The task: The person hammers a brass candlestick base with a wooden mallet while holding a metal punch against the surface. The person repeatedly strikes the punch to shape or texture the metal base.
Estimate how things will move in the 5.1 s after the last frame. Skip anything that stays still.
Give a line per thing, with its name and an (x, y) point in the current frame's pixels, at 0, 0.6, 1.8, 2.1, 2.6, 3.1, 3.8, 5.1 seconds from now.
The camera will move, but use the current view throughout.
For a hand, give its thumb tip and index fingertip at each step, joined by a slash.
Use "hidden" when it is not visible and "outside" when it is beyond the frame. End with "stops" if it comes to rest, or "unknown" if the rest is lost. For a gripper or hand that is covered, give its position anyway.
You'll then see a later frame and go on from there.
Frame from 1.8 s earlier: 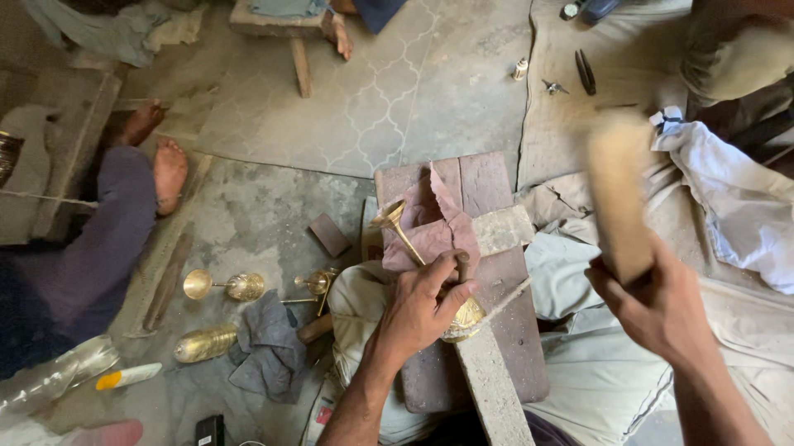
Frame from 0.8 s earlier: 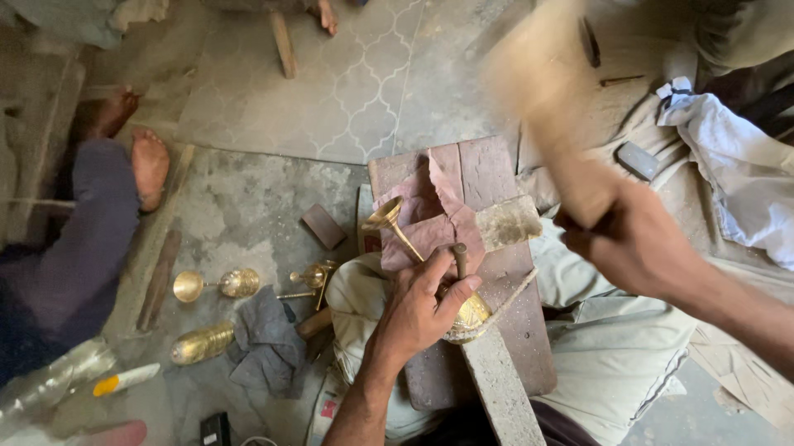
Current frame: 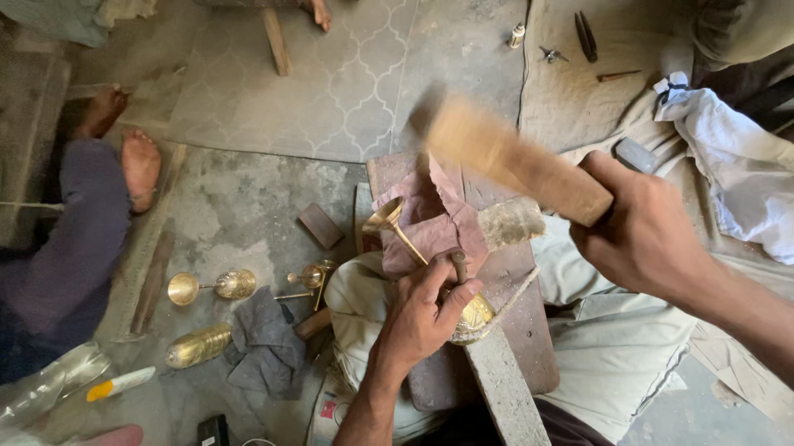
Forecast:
wooden mallet stick: (527, 167) (530, 158) (653, 288) (668, 149) (506, 138) (543, 221) (503, 201) (500, 237)
metal punch: (459, 266) (450, 263) (460, 241) (456, 269) (452, 269) (453, 270) (447, 274) (434, 282)
left hand: (478, 282)/(462, 279) (470, 277)/(455, 271) (478, 264)/(471, 243) (474, 285)/(459, 282) (471, 283)/(458, 279) (471, 283)/(455, 281) (468, 286)/(455, 274) (451, 290)/(451, 283)
right hand: (599, 227)/(587, 203) (574, 250)/(613, 195) (616, 335)/(640, 322) (628, 275)/(658, 212) (581, 225)/(577, 176) (595, 229)/(575, 198) (573, 238)/(560, 201) (564, 234)/(554, 210)

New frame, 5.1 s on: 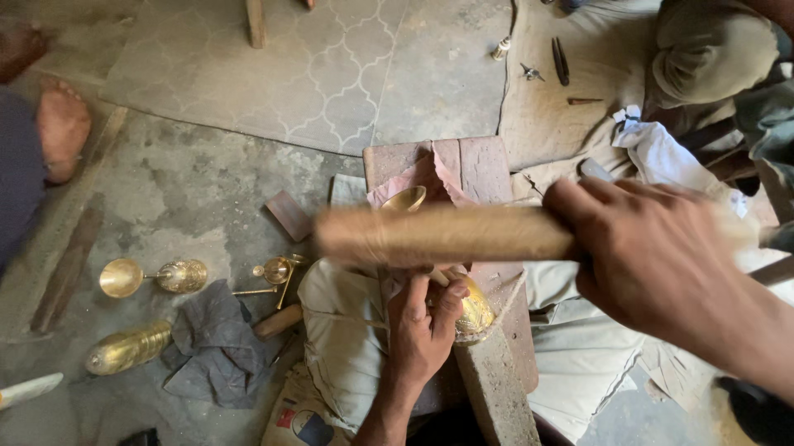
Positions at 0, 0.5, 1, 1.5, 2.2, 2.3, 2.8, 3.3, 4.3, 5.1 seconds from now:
wooden mallet stick: (515, 233) (543, 212) (580, 248) (569, 173) (557, 152) (540, 248) (529, 243) (527, 220) (522, 233) (560, 251)
metal punch: (439, 278) (457, 263) (464, 254) (461, 276) (464, 276) (473, 287) (465, 283) (464, 284) (462, 286) (461, 292)
left hand: (460, 285)/(454, 279) (479, 282)/(459, 276) (480, 272)/(460, 265) (478, 287)/(466, 272) (483, 289)/(468, 279) (486, 291)/(478, 271) (480, 297)/(468, 282) (483, 298)/(470, 278) stops
right hand: (580, 233)/(570, 210) (629, 249)/(628, 198) (621, 266)/(616, 244) (591, 254)/(604, 202) (571, 250)/(566, 229) (588, 249)/(568, 233) (575, 258)/(564, 234) (578, 262)/(571, 237) (574, 254)/(560, 220) (594, 255)/(573, 228)

